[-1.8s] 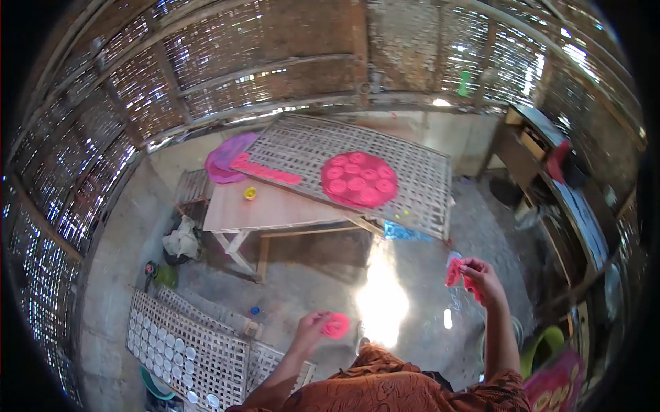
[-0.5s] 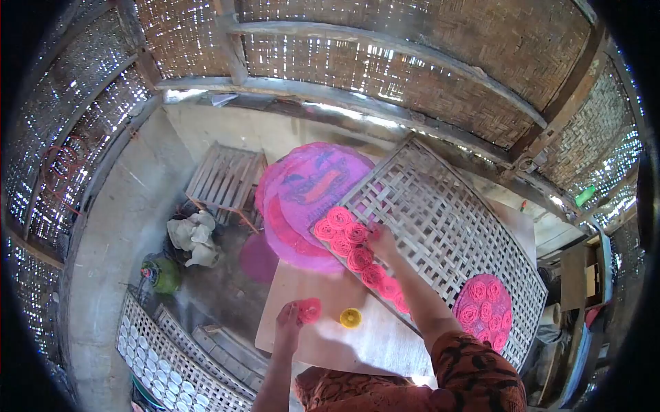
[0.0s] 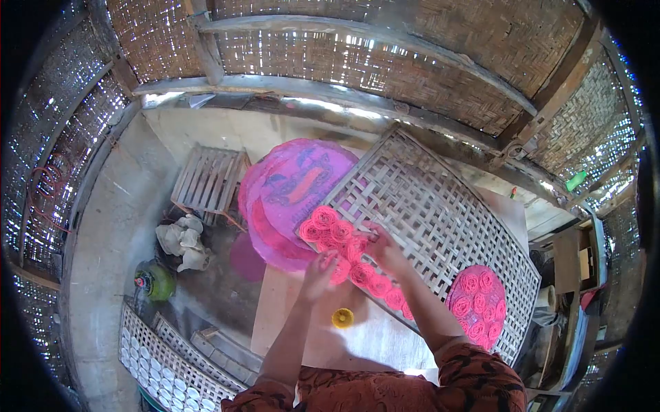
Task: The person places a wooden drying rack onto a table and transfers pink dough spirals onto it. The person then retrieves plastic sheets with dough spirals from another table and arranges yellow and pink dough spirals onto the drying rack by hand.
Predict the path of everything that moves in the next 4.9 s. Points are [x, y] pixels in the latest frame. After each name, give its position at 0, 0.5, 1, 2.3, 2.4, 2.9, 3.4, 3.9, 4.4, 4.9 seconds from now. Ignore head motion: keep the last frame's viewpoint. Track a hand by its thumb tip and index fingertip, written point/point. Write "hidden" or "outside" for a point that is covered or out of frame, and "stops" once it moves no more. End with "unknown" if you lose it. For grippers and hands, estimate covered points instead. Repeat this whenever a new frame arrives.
pink dough spiral: [362, 240] [367, 255] [386, 265] [367, 285] [377, 267] [357, 243] stops
pink dough spiral: [336, 269] [352, 272] [363, 288] [352, 300] [345, 300] [322, 316] [353, 290] [381, 274] [374, 259] [375, 257]
left hand: [333, 258]/[333, 253] [354, 265]/[353, 256] [360, 276]/[361, 270] [349, 282]/[357, 282] [342, 284]/[350, 286] [320, 302]/[325, 301] [338, 283]/[345, 279] [357, 282]/[349, 271] [318, 299]/[314, 285] [331, 300]/[330, 290]
right hand: [367, 248]/[365, 225] [375, 259]/[376, 242] [401, 265]/[404, 251] [379, 287]/[370, 273] [379, 275]/[371, 265] [367, 259]/[357, 249] [366, 271]/[356, 272] [387, 273]/[383, 268] [389, 263]/[379, 256] [385, 252]/[383, 249]

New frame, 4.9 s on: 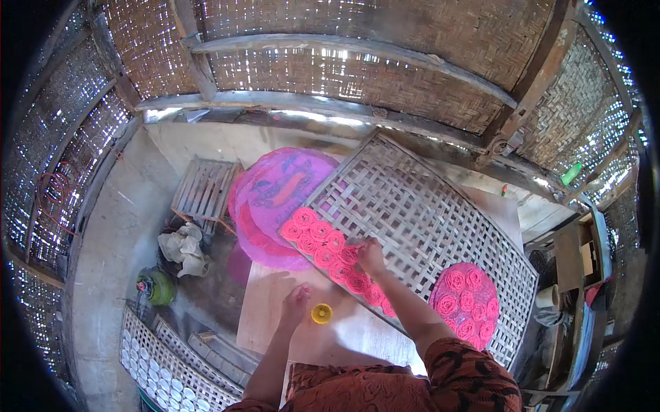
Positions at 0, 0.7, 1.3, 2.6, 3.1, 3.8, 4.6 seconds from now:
pink dough spiral: [351, 253] [352, 255] [362, 248] [357, 266] [363, 271] [356, 267] [352, 253]
left hand: [306, 293]/[306, 284] [305, 298]/[305, 290] [299, 301]/[300, 294] [337, 277]/[343, 271] [347, 279]/[348, 273] [329, 275]/[329, 268] [326, 287]/[327, 284]
right hand: [360, 249]/[358, 245] [362, 255]/[364, 252] [362, 249]/[361, 242] [366, 263]/[361, 258] [374, 266]/[370, 261] [365, 262]/[358, 258] [430, 277]/[429, 270]

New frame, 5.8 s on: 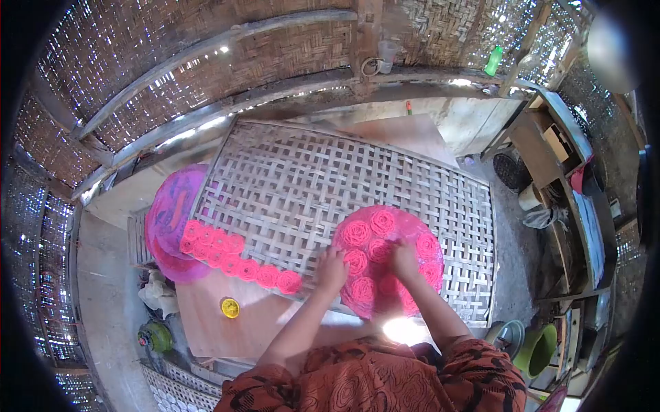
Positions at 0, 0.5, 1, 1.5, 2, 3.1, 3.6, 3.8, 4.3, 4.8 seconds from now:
pink dough spiral: [381, 250] [382, 250] [262, 245] [250, 250] stops
pink dough spiral: [354, 262] [355, 268] [252, 296] [269, 284] [267, 256] stops
pink dough spiral: [383, 222] [383, 222] [383, 222] [383, 222] [383, 222] [335, 235] [287, 260] stops
pink dough spiral: [356, 234] [356, 234] [356, 234] [356, 234] [356, 234] [340, 265] [276, 305] [300, 288] [282, 242] [282, 242]
pink dough spiral: hidden hidden hidden hidden hidden hidden [389, 263] [389, 263] [389, 263] [411, 261]
left hand: [348, 264]/[344, 251] [353, 268]/[351, 263] [244, 297]/[241, 291] [249, 288]/[250, 281] [250, 287]/[246, 277] [328, 269]/[325, 263] [262, 303]/[263, 298] [274, 294]/[277, 287] [282, 289]/[281, 278] [370, 285]/[372, 274]
right hand: [392, 251]/[392, 245] [386, 243]/[389, 242] [258, 243]/[257, 241] [258, 279]/[254, 279] [293, 254]/[279, 244] [339, 225]/[338, 216] [292, 279]/[283, 269] [293, 282]/[289, 279] [318, 246]/[306, 231] [417, 256]/[418, 249]

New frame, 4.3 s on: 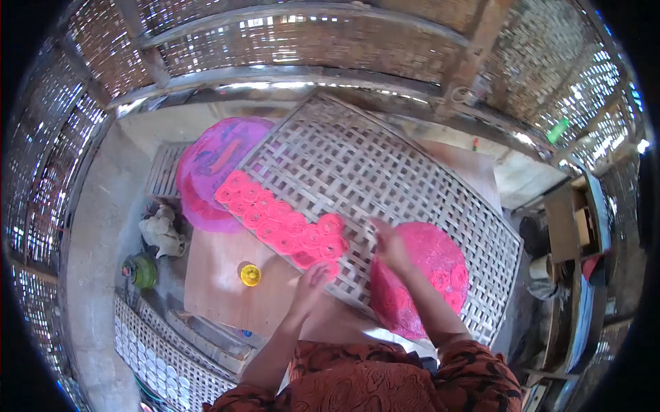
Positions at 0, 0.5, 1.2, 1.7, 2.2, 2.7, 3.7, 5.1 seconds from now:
pink dough spiral: [440, 279] [447, 285] [357, 227] stops
pink dough spiral: [421, 298] [416, 297] [359, 294] [330, 267] [349, 212] [349, 212] [349, 212] hidden
pink dough spiral: [459, 276] [459, 276] [459, 276] [459, 276] [448, 279] [410, 269] [365, 216] [365, 216]
pink dough spiral: hidden hidden hidden hidden hidden hidden [459, 278] [330, 185]
pink dough spiral: hidden hidden hidden hidden hidden [439, 319] [443, 306] [308, 212]
left hand: [327, 274]/[327, 262] [406, 296]/[411, 286] [359, 290]/[358, 284] [331, 264]/[329, 253] [386, 286]/[389, 275] [380, 275]/[381, 265] [449, 298]/[450, 291] [308, 213]/[308, 195]
right hand: [380, 242]/[375, 224] [453, 282]/[455, 276] [358, 243]/[356, 230] [356, 231]/[353, 224] [429, 277]/[427, 266] [419, 265]/[418, 264] [456, 279]/[462, 278] [330, 188]/[324, 180]

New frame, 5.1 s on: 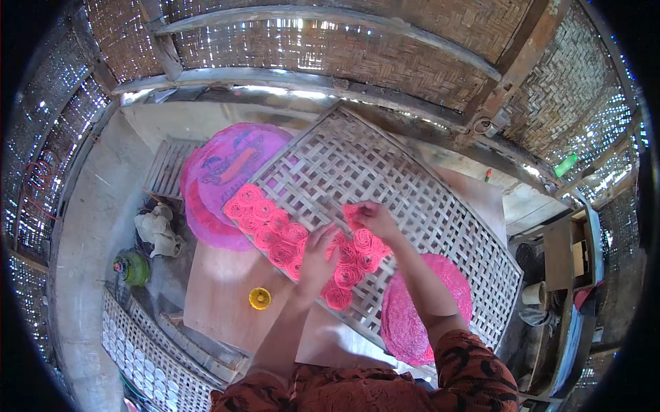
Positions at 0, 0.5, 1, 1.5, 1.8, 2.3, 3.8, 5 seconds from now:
round pink plastic sheet: [426, 307] [426, 307] [426, 307] [434, 301] [432, 296] [327, 227] [238, 181] [238, 181]
pink dough spiral: hidden hidden [438, 347] [434, 241] [376, 223] hidden [388, 219] [388, 219]
pink dough spiral: hidden hidden hidden hidden hidden [426, 277] [426, 277] [435, 244]
left hand: [335, 248]/[338, 230] [350, 286]/[352, 273] [411, 351]/[423, 345] [421, 339]/[421, 334] [412, 338]/[414, 330] [254, 186]/[267, 177] [266, 254]/[261, 246] [403, 307]/[402, 301]
right hand: [356, 220]/[349, 211] [400, 243]/[395, 230] [431, 351]/[440, 345] [433, 238]/[430, 235] [386, 218]/[381, 210] [494, 253]/[494, 245] [361, 327]/[354, 324] [438, 236]/[437, 236]

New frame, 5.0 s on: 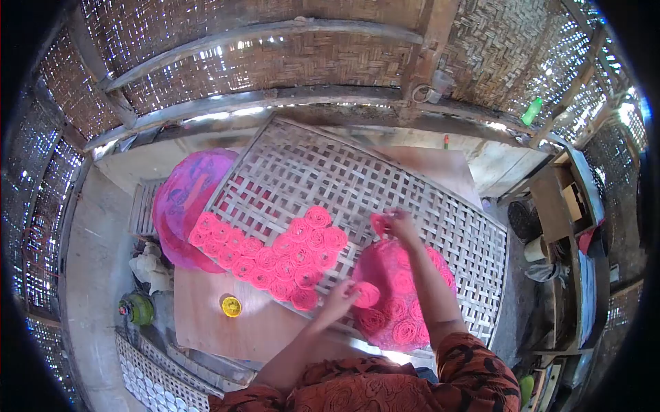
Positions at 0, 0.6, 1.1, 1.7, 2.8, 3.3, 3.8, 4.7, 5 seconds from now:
pink dough spiral: [382, 224] [340, 222] stops
pink dough spiral: [364, 295] [322, 251] [330, 239] stops
pink dough spiral: hidden hidden hidden [424, 238] [350, 209] stops
pink dough spiral: [372, 320] [372, 320] [372, 320] [372, 319] [352, 237] stops
pink dough spiral: hidden hidden hidden hidden hidden [406, 280] [364, 225] stops
pink dough spiral: hidden hidden hidden hidden hidden [399, 309] [387, 304] [372, 207] [372, 208]
left hand: [361, 293]/[360, 288] [337, 258]/[334, 240] [356, 302]/[357, 290] [378, 322]/[374, 318] [339, 300]/[338, 290] [388, 315]/[387, 301] [391, 307]/[387, 300] [369, 284]/[368, 279] [407, 307]/[408, 295]
right hand: [383, 215]/[383, 215] [340, 221]/[337, 216] [373, 218]/[373, 207] [421, 230]/[422, 230] [362, 239]/[363, 229] [404, 281]/[410, 270] [375, 222]/[375, 213] [384, 206]/[382, 200] [420, 265]/[427, 259]

